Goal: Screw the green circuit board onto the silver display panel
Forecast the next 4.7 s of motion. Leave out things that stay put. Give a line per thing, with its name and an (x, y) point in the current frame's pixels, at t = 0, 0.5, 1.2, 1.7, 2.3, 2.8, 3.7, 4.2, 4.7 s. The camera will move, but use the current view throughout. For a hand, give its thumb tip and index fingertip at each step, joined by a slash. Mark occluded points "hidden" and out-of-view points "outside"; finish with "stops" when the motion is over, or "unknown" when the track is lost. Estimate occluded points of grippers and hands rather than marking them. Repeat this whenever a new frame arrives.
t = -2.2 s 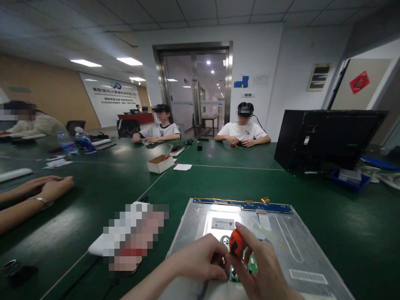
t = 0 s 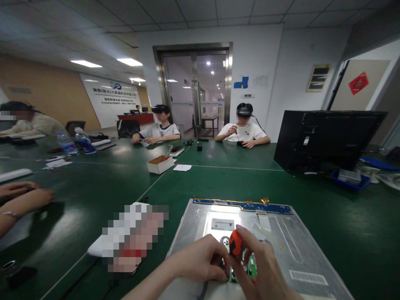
orange and black screwdriver: (236, 247) (236, 246) (237, 246) (240, 245) (277, 213) (288, 214) (294, 216) (293, 217) (291, 215)
left hand: (223, 285)/(228, 281) (223, 287)/(229, 280) (223, 287)/(223, 281) (224, 288)/(228, 281) (232, 292)/(229, 277) (227, 254)/(228, 256) (258, 230)/(262, 231) (269, 257)/(268, 251) (263, 253)/(267, 251)
right hand: (236, 258)/(235, 230) (237, 258)/(236, 228) (237, 258)/(240, 230) (238, 256)/(243, 228) (275, 209)/(288, 200) (285, 205)/(292, 203) (292, 201)/(294, 194) (289, 202)/(291, 196) (288, 203)/(289, 197)

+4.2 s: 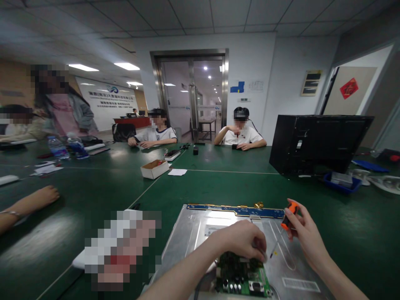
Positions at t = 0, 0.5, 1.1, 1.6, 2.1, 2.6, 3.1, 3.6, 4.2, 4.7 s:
orange and black screwdriver: (287, 222) (285, 220) (276, 215) (274, 220) (270, 222) stops
left hand: (264, 265)/(263, 258) (258, 260)/(262, 258) (258, 259)/(263, 258) (259, 258)/(261, 258) (259, 258)/(261, 257) (257, 258)/(261, 257) (257, 258)/(262, 258) (261, 259)/(261, 257) (257, 258)/(260, 257) (255, 257)/(261, 256)
right hand: (283, 207)/(285, 201) (281, 208)/(283, 201) (273, 210)/(280, 195) (272, 219)/(276, 198) (269, 223)/(269, 202) stops

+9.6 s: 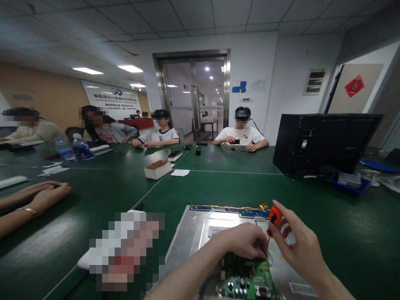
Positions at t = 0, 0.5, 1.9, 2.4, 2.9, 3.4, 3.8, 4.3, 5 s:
right hand: (273, 223)/(271, 203) (272, 225)/(278, 208) (271, 223)/(272, 203) (271, 225)/(272, 202) (272, 223)/(274, 201) (270, 223)/(271, 202) (272, 223)/(272, 200) (272, 224)/(279, 207) (270, 224)/(272, 208)

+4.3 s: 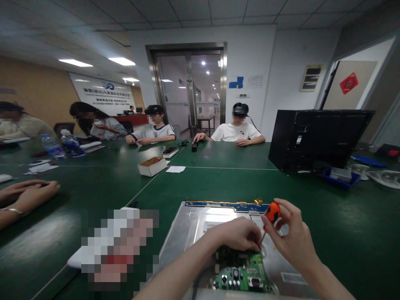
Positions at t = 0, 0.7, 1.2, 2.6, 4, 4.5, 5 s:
right hand: (265, 218)/(273, 202) (264, 218)/(266, 203) (265, 219)/(263, 199) (265, 219)/(268, 201) (266, 218)/(266, 200) (267, 218)/(266, 201) (265, 217)/(265, 198)

